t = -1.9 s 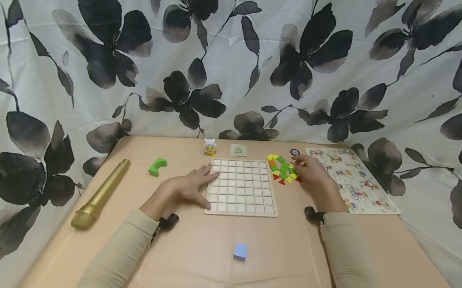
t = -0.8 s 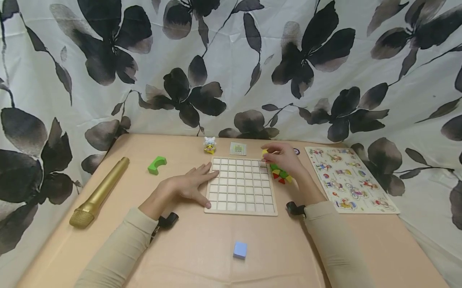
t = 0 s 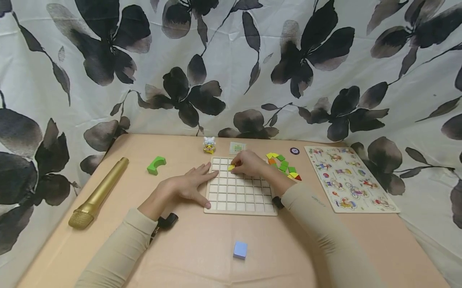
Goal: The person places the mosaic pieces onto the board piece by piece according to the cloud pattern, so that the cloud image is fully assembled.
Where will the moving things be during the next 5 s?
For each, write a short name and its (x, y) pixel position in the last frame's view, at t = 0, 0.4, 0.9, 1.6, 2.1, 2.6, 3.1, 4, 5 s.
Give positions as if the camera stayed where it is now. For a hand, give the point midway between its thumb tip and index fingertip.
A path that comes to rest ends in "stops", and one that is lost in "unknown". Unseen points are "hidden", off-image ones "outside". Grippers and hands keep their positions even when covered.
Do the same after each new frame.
orange square tile: (272, 162) (272, 162) hidden hidden (272, 157) (254, 151) (241, 166) stops
right hand: (229, 170) (230, 165) (262, 147) (268, 161) (269, 156) (254, 152) (241, 167) (256, 150) (273, 157)

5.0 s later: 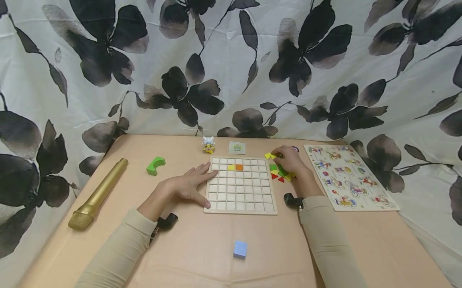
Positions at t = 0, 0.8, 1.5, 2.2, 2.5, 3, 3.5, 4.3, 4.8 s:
yellow triangle tile: (273, 157) (248, 164) (246, 167) stops
yellow triangle tile: (274, 172) (274, 172) (274, 172) (274, 172) (274, 172) (274, 172) (273, 170) (223, 172) (222, 174)
right hand: (272, 156) (247, 162) (244, 166) (272, 163) (272, 172) (273, 174) (273, 171) (222, 173) (220, 173)

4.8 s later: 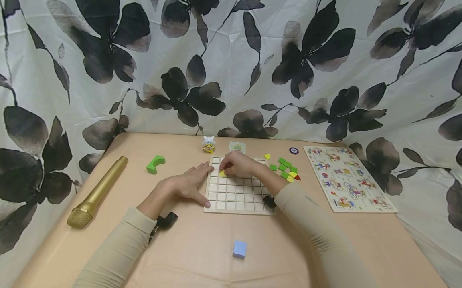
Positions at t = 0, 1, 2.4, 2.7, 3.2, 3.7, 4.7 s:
green square tile: (273, 167) (273, 167) (237, 161) (233, 170) stops
right hand: (221, 172) (265, 154) (237, 163) (233, 171) (232, 172) (260, 150) (279, 159)

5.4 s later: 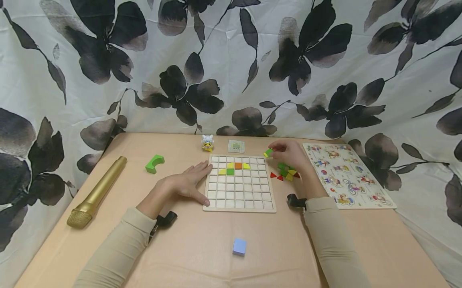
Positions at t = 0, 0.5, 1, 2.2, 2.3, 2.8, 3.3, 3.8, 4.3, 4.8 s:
green square tile: (269, 152) (242, 163) (238, 171) stops
green square tile: (286, 163) (286, 163) (286, 163) (286, 163) (286, 163) (287, 162) (279, 157) (255, 160) (247, 171) (246, 171)
right hand: (269, 151) (242, 163) (238, 173) (279, 153) (281, 155) (285, 163) (279, 154) (257, 160) (248, 172) (248, 167)

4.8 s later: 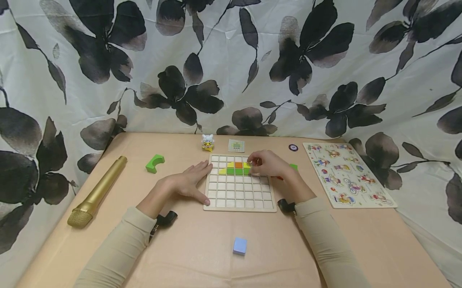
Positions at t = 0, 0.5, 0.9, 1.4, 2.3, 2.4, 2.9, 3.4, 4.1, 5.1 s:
yellow triangle tile: (267, 154) (267, 154) (267, 154) (270, 158) (265, 158) (260, 161) (254, 171) stops
right hand: (248, 167) (268, 147) (265, 154) (269, 158) (264, 157) (260, 161) (252, 170) (252, 170) (284, 164) (287, 168)

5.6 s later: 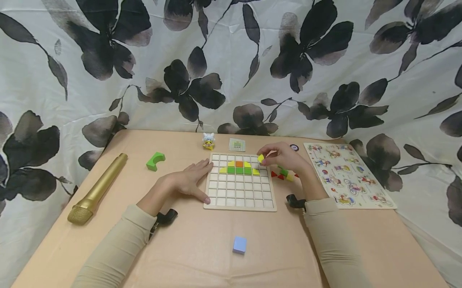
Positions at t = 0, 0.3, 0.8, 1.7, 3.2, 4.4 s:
yellow quarter-circle tile: (261, 158) (248, 160) (228, 172) (222, 175) stops
green square tile: (281, 164) (281, 164) (281, 164) (281, 164) (281, 165) (238, 163)
right hand: (259, 159) (244, 162) (225, 176) (225, 168) (279, 164) (239, 165)

